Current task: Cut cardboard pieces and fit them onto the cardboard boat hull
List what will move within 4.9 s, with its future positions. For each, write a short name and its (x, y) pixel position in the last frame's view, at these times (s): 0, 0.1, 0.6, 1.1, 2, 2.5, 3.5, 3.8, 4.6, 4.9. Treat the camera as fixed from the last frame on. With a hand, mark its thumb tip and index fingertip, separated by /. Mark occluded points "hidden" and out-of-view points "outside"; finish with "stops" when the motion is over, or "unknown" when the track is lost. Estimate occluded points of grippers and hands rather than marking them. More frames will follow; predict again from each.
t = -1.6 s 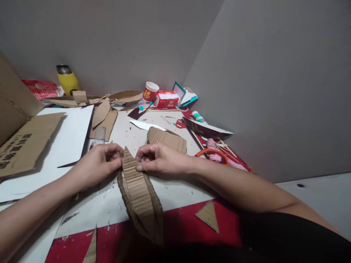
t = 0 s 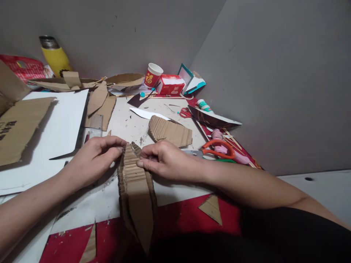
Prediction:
cardboard boat hull: (136, 199) (135, 197) (134, 200) (130, 196) (129, 193) (130, 189) (124, 187) (126, 196) (140, 207) (143, 189)
pointed leaf-shaped cardboard piece: (138, 196) (137, 195) (136, 198) (131, 194) (129, 193) (129, 189) (123, 187) (125, 194) (134, 196) (138, 184)
left hand: (124, 150)/(130, 150) (128, 157)/(132, 150) (128, 160)/(134, 151) (135, 160)/(140, 152) (135, 150)/(134, 137) (126, 156)/(134, 145) (126, 143)/(133, 134) (122, 139)/(130, 125) (137, 143)/(135, 123) (144, 143)/(141, 127)
right hand: (139, 163)/(150, 168) (139, 164)/(149, 168) (135, 158)/(143, 151) (136, 152)/(140, 151) (137, 152)/(140, 156) (141, 149)/(136, 150) (136, 150)/(127, 154) (135, 141)/(121, 146) (139, 143)/(125, 144) (141, 139)/(131, 142)

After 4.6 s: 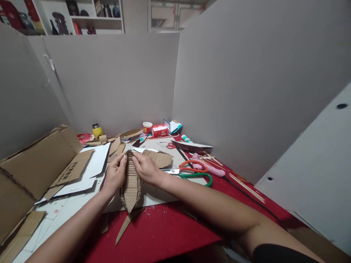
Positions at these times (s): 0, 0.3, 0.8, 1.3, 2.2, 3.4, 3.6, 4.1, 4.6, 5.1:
cardboard boat hull: (131, 183) (136, 183) (131, 182) (123, 175) (119, 171) (127, 182) (128, 182) (128, 184) (124, 179) (124, 183)
pointed leaf-shaped cardboard piece: (131, 185) (136, 186) (131, 185) (124, 176) (120, 172) (128, 184) (129, 184) (129, 186) (126, 181) (126, 184)
left hand: (129, 156)/(131, 152) (134, 159)/(136, 155) (130, 164)/(128, 157) (118, 159)/(116, 152) (111, 156)/(109, 147) (130, 164)/(129, 156) (131, 164)/(131, 158) (133, 166)/(131, 159) (129, 163)/(127, 158) (134, 168)/(129, 162)
right hand: (132, 159)/(127, 160) (136, 161)/(132, 163) (130, 173)/(131, 163) (126, 187)/(129, 169) (126, 191)/(124, 192) (133, 162)/(129, 161) (133, 163)/(129, 164) (133, 165)/(130, 170) (202, 160)/(202, 163) (212, 175)/(206, 165)

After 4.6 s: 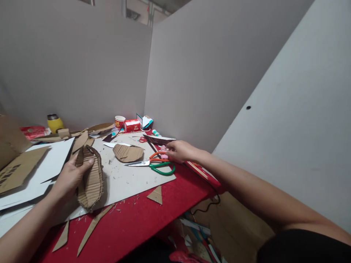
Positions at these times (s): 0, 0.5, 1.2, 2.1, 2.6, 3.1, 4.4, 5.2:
cardboard boat hull: (89, 178) (90, 182) (86, 187) (80, 195) (91, 186) (95, 190) stops
pointed leaf-shaped cardboard piece: (92, 180) (92, 183) (88, 189) (82, 197) (92, 187) (95, 191) stops
pink hot glue gun: (164, 153) (167, 153) (175, 147) (146, 146) (117, 165) (114, 163) (112, 168) (113, 170)
left hand: (96, 159)/(93, 154) (102, 164)/(96, 158) (98, 164)/(98, 162) (93, 163)/(92, 157) (93, 161)/(93, 155) (98, 163)/(97, 155) stops
right hand: (168, 151)/(168, 153) (175, 163)/(170, 155) (181, 152)/(182, 150) (135, 166)/(123, 179) (114, 178)/(106, 168) (113, 174)/(107, 166) (113, 178)/(114, 175) (115, 179)/(112, 176)

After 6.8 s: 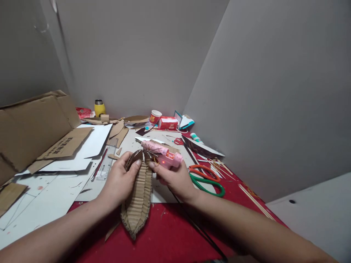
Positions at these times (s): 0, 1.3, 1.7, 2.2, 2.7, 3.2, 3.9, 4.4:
cardboard boat hull: (137, 194) (138, 192) (139, 194) (137, 188) (125, 167) (122, 166) (122, 165) (120, 164)
pointed leaf-shaped cardboard piece: (137, 195) (138, 194) (139, 195) (138, 189) (126, 169) (124, 168) (123, 168) (121, 167)
pink hot glue gun: (163, 155) (163, 154) (162, 155) (163, 150) (156, 199) stops
large scissors with orange and green handles: (199, 175) (199, 175) (199, 175) (199, 175) (199, 175) (194, 174) (164, 194) (154, 182)
left hand: (143, 160)/(144, 158) (143, 159)/(143, 156) (144, 162)/(145, 161) (142, 157)/(141, 155) (123, 146)/(122, 144) (119, 145)/(118, 145) (117, 145)/(118, 146) (114, 145)/(114, 148)
right hand: (148, 162)/(148, 152) (149, 160)/(150, 158) (148, 162)/(149, 159) (152, 157)/(150, 153) (174, 185)/(167, 171) (204, 182)/(197, 174) (153, 202)/(164, 210) (143, 184)/(161, 196)

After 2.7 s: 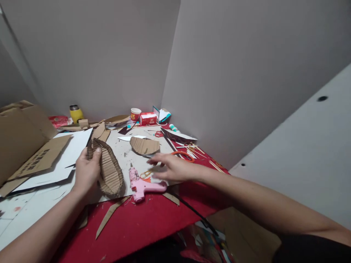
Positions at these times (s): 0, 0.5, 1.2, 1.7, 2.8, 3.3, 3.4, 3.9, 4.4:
large scissors with orange and green handles: (178, 157) (173, 162) (137, 183) (126, 175) (125, 176) stops
left hand: (103, 149)/(102, 147) (98, 148)/(98, 149) (96, 149)/(97, 150) (93, 150)/(94, 152) unknown
right hand: (155, 175)/(148, 164) (182, 167)/(176, 161) (132, 192)/(145, 197) (122, 179)/(141, 186) (121, 179)/(138, 181) stops

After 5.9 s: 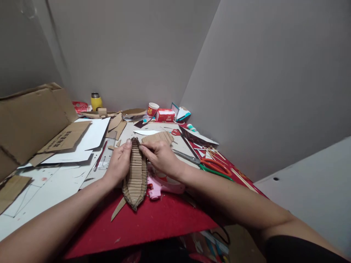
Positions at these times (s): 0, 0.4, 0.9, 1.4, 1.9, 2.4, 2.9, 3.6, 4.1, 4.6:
cardboard boat hull: (135, 175) (137, 174) (136, 175) (135, 178) (137, 174) (139, 176) (138, 175) (134, 178) (134, 180) (133, 184)
pointed leaf-shaped cardboard piece: (135, 177) (137, 176) (136, 177) (135, 178) (137, 174) (139, 177) (138, 176) (135, 180) (135, 181) (134, 184)
left hand: (133, 140)/(139, 153) (135, 138)/(143, 147) (136, 140)/(143, 136) (131, 133)/(143, 134) (133, 137)/(143, 143) (137, 146)/(139, 143) (137, 143)/(140, 143) (140, 147)/(141, 147) (139, 149)/(142, 150) (142, 144)/(143, 142)
right hand: (141, 147)/(139, 155) (141, 146)/(140, 154) (140, 146)/(140, 153) (140, 144)/(144, 154) (143, 142)/(143, 150) (142, 145)/(140, 151) (140, 145)/(137, 148) (143, 146)/(139, 151) (142, 147)/(138, 145) (147, 146)/(142, 147)

